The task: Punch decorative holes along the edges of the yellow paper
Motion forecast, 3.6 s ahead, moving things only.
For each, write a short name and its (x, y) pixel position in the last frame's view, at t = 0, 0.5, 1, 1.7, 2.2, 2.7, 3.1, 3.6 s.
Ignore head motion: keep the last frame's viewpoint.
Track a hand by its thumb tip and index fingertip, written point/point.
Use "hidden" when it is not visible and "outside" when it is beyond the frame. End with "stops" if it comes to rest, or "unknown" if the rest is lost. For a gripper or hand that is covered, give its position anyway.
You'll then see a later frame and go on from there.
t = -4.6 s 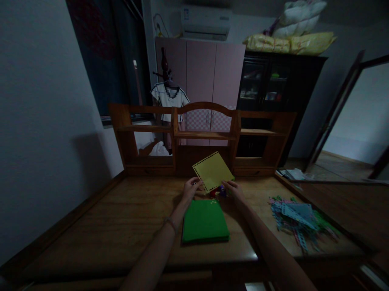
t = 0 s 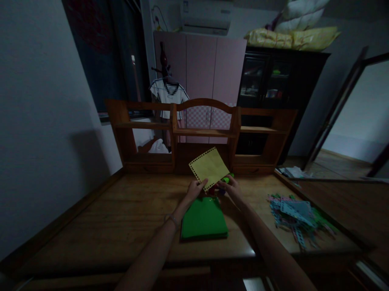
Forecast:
yellow paper sheet with punched edges: (209, 168) (207, 167) (207, 167) (206, 167) (206, 165) (206, 168) (199, 169) (201, 166)
small green craft punch: (226, 181) (224, 183) (221, 183) (224, 180) (225, 180) (219, 183) stops
left hand: (207, 181)/(208, 185) (206, 179)/(207, 183) (206, 179)/(207, 181) (206, 179)/(206, 183) (206, 179)/(206, 180) (210, 183)/(210, 180) (199, 177)/(198, 187) (207, 181)/(205, 175)
right hand: (221, 182)/(221, 178) (219, 184)/(220, 178) (219, 186)/(216, 182) (223, 177)/(221, 175) (223, 180)/(222, 179) (221, 180)/(216, 183) (222, 179)/(220, 186) (221, 179)/(219, 188)

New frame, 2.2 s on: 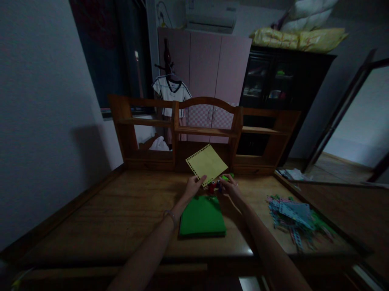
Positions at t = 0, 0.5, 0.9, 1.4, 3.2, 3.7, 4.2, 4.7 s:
yellow paper sheet with punched edges: (207, 164) (206, 166) (199, 167) (201, 165) (208, 168) stops
small green craft punch: (225, 179) (219, 182) stops
left hand: (206, 177)/(206, 178) (210, 182)/(210, 179) (199, 176)/(198, 185) (207, 179)/(205, 174) (210, 180)/(210, 179) (208, 179)/(210, 179) (209, 179)/(210, 177) (210, 179)/(210, 180)
right hand: (223, 179)/(222, 178) (221, 179)/(216, 181) (222, 178)/(219, 185) (221, 178)/(219, 187) (217, 181)/(215, 186) (216, 178)/(214, 184) (217, 180)/(213, 188) (219, 179)/(218, 191)

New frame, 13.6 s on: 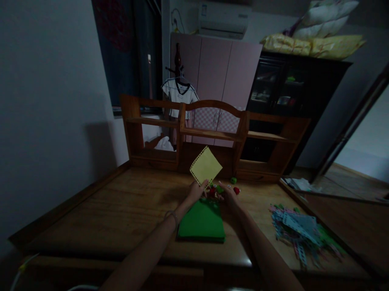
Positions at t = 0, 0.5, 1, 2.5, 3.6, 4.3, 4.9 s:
yellow paper sheet with punched edges: (206, 167) (205, 166) hidden (210, 169) (210, 169) (209, 168) (216, 174)

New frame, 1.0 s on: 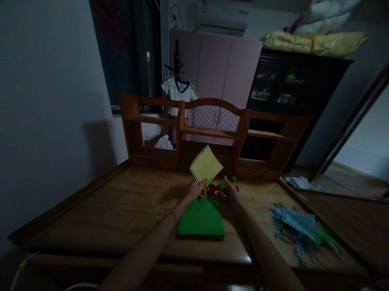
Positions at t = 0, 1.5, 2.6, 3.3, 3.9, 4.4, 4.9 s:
yellow paper sheet with punched edges: hidden (209, 168) (210, 168) (208, 166) (215, 172) (216, 172) (217, 168)

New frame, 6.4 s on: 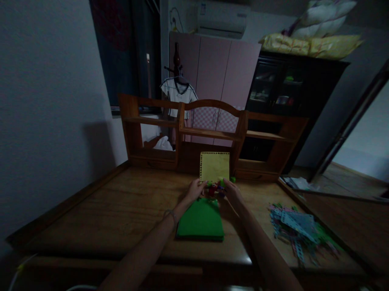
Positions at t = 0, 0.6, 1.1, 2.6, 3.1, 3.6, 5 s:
yellow paper sheet with punched edges: (215, 167) (216, 167) (213, 169) (202, 165) (189, 165) (191, 164) (193, 164)
small green craft punch: (222, 184) (222, 184) (222, 184) (222, 185) (227, 183) (233, 182) (232, 182)
left hand: (208, 182)/(206, 184) (209, 182)/(208, 186) (209, 183)/(208, 189) (199, 176)/(199, 187) (192, 173)/(195, 178) (192, 173)/(196, 179) (202, 178)/(202, 181)

